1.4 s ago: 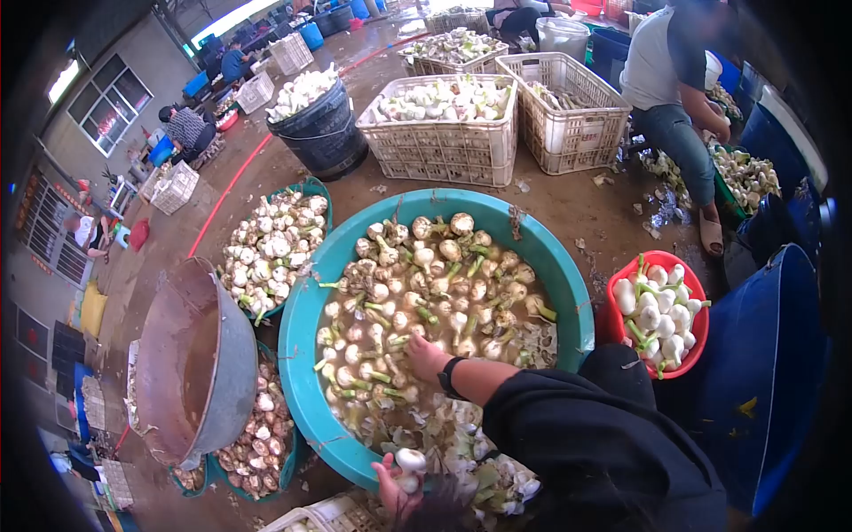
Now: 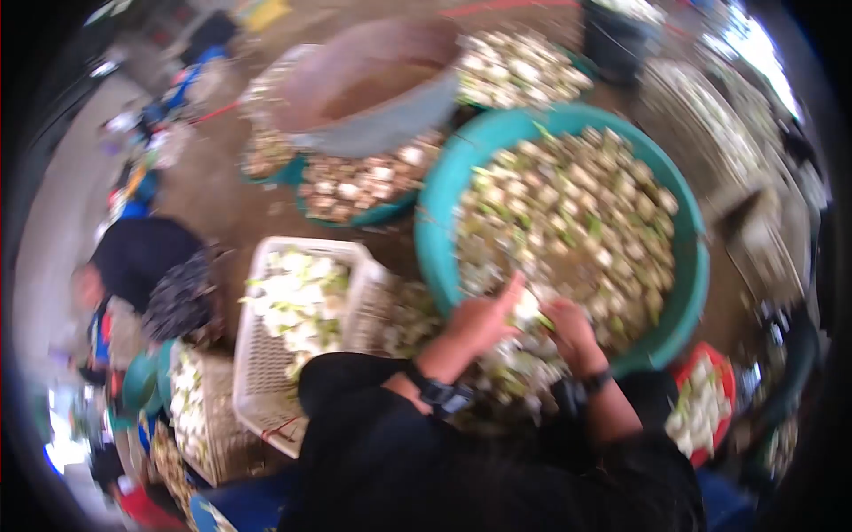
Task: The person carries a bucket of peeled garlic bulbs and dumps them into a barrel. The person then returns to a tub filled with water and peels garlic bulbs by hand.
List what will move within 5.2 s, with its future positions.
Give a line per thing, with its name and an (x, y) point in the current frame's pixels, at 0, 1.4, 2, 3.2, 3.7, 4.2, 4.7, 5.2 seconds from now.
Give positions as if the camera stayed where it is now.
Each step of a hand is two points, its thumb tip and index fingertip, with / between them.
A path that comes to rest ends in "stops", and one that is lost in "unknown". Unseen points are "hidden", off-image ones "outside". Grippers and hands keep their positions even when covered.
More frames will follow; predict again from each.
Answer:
red plastic bucket: (700, 403) (700, 403) (700, 403) (680, 410) (667, 445) hidden hidden hidden
handful of peeled garlic bulbs: (527, 309) (506, 326) (546, 280) hidden hidden hidden hidden hidden
left hand: (518, 330)/(525, 279) (479, 294)/(495, 309) (538, 249)/(534, 269) (722, 384)/(720, 370) (713, 364)/(703, 364) unknown
right hand: (539, 306)/(539, 308) (533, 318)/(535, 320) (617, 305)/(616, 303) (674, 462)/(664, 461) (669, 527)/(662, 524) unknown

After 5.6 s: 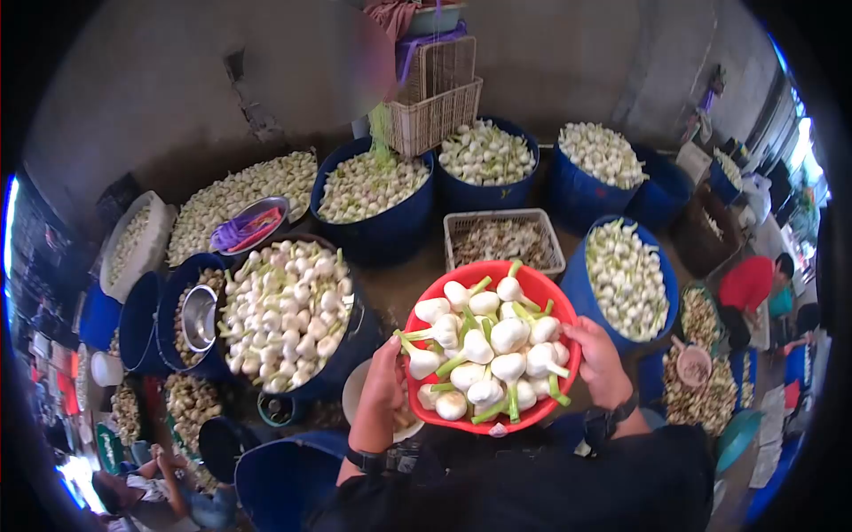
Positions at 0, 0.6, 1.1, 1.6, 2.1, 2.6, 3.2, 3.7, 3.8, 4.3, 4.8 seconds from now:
red plastic bucket: (491, 347) (435, 172) (387, 162) (401, 184) (385, 145) (400, 124) (450, 152) (449, 168) (448, 169) (487, 180) (539, 251)
light green mesh bag: (382, 136) (382, 136) (382, 136) (382, 136) (382, 136) (382, 136) (382, 136) (352, 120) (350, 117) (369, 49) (449, 120)
left hand: (399, 331)/(423, 326) (382, 149)/(397, 154) (387, 153)/(377, 149) (370, 158)/(366, 164) (354, 144)/(357, 151) (392, 125)/(387, 128) (389, 138)/(365, 128) (341, 127)/(342, 128) (337, 125)/(338, 125) (367, 43)/(369, 42) (451, 115)/(449, 117)
right hand: (567, 320)/(562, 318) (481, 150)/(473, 154) (402, 147)/(400, 147) (464, 178)/(463, 189) (423, 124)/(408, 133) (441, 117)/(451, 122) (451, 153)/(462, 149) (462, 165)/(472, 164) (463, 167)/(473, 167) (492, 184)/(504, 187) (547, 259)/(555, 265)

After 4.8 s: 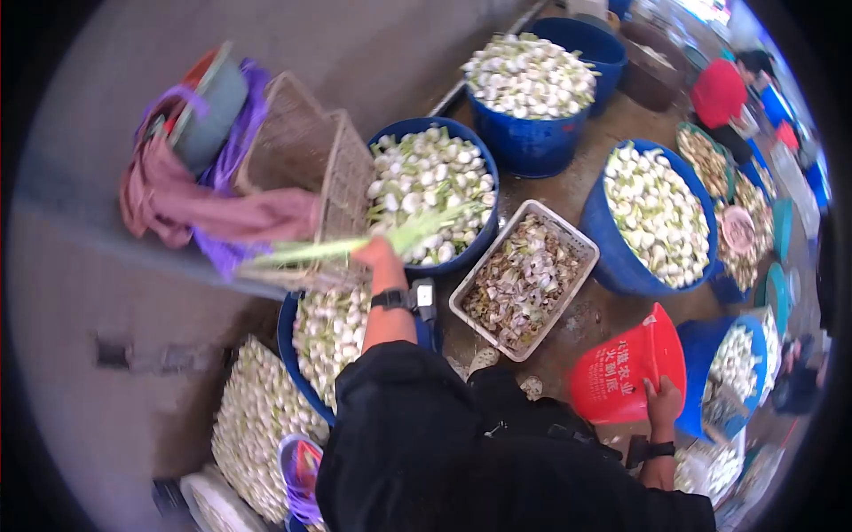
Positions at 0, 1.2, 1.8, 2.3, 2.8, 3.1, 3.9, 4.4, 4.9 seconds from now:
red plastic bucket: (631, 370) (717, 494) outside hidden outside outside outside stops
left hand: (363, 239)/(361, 238) (695, 322)/(695, 320) (765, 410)/(761, 409) (747, 495)/(745, 492) (718, 520)/(716, 518) (697, 530)/(696, 527) outside outside outside
right hand: (647, 381)/(660, 389) (700, 519)/(695, 518) outside unknown

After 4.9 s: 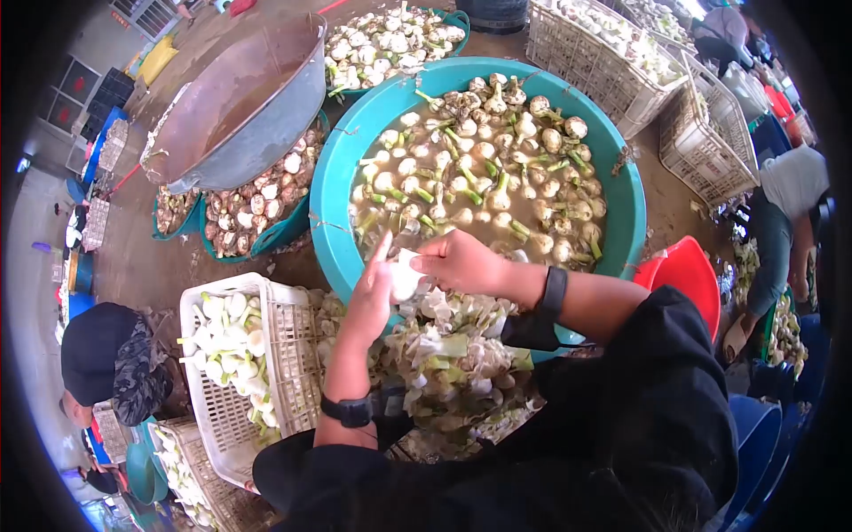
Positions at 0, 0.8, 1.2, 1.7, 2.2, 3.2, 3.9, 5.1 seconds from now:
garlic bulb with green stem: (402, 277) (369, 270) (376, 285) (382, 296) hidden hidden hidden hidden
garlic bulb with green stem: hidden hidden hidden hidden (481, 229) (455, 250) (428, 246) hidden
left hand: (397, 265)/(396, 242) (347, 262)/(366, 257) (352, 272)/(365, 277) (352, 289)/(369, 291) (363, 263)/(375, 266) (454, 261)/(463, 243) (415, 241)/(412, 240) (311, 314)/(335, 313)
right hand: (415, 255)/(420, 274) (501, 214)/(480, 199) (446, 295)/(440, 289) (430, 311)/(417, 277) (492, 231)/(496, 234) (460, 244)/(453, 250) (468, 271)/(469, 268) (459, 243)/(466, 248)

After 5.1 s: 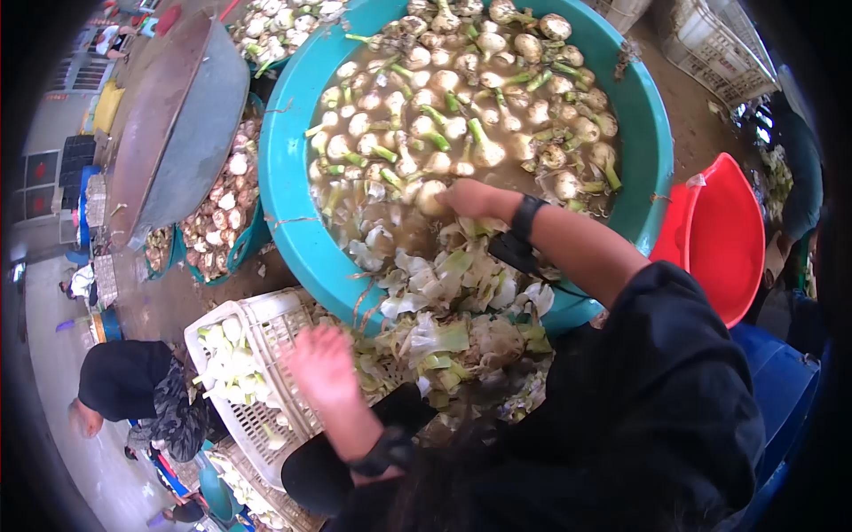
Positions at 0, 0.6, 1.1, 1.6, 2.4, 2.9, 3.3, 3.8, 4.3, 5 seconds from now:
garlic bulb with green stem: (433, 198) (404, 249) (412, 254) (345, 250) (374, 270) (371, 277) (371, 310) (328, 336) hidden hidden
garlic bulb with green stem: hidden hidden hidden hidden hidden hidden hidden hidden (438, 191) (407, 236)
left hand: (280, 346)/(308, 332) (387, 236)/(392, 212) (413, 252)/(406, 222) (324, 262)/(341, 252) (338, 266)/(349, 279) (339, 272)/(354, 260) (324, 284)/(332, 296) (277, 337)/(285, 337) (321, 277)/(308, 272) (396, 216)/(419, 212)
right hand: (437, 202)/(450, 203) (424, 242)/(429, 261) (430, 247)/(439, 245) (468, 214)/(453, 219) (398, 247)/(402, 252) (389, 264)/(399, 278) (399, 317)/(406, 289) (367, 337)/(358, 316) (457, 199)/(461, 187) (442, 236)/(442, 245)

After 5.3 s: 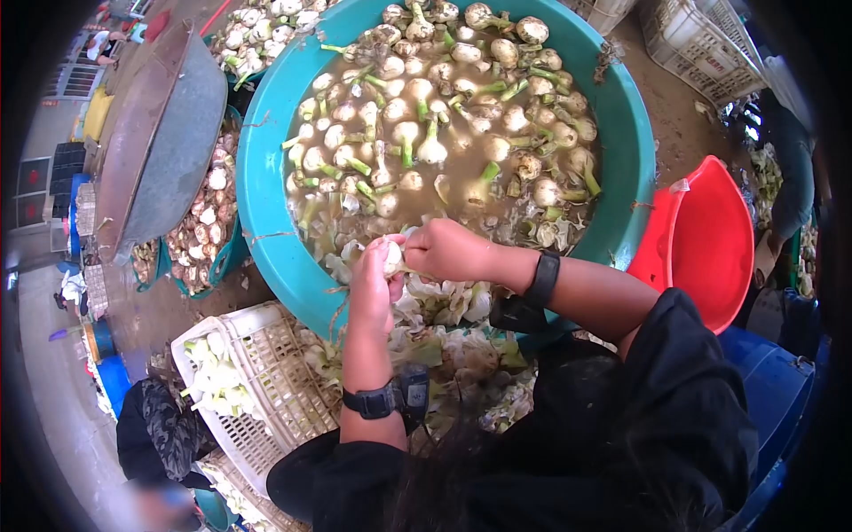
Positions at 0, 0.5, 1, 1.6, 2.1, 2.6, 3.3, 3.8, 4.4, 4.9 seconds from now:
garlic bulb with green stem: (390, 255) (393, 255) (397, 246) (370, 243) (364, 245) (745, 272) hidden hidden hidden hidden
garlic bulb with green stem: hidden hidden hidden hidden hidden hidden (390, 267) (335, 252) (247, 448) hidden
garlic bulb with green stem: hidden hidden hidden hidden hidden hidden hidden hidden (435, 160) (373, 255)
left hand: (378, 239)/(399, 238) (379, 245)/(396, 231) (408, 255)/(404, 228) (380, 255)/(376, 251) (345, 254)/(354, 250) (396, 232)/(391, 223) (373, 245)/(382, 228) (319, 267)/(328, 254) (233, 431)/(236, 414) (375, 236)/(369, 242)
right hand: (407, 253)/(419, 260) (410, 248)/(412, 264) (409, 225)/(408, 235) (398, 251)/(405, 245) (416, 220)/(425, 218) (483, 194)/(490, 191) (409, 253)/(413, 256) (430, 245)/(412, 244) (467, 154)/(460, 136) (405, 257)/(393, 255)

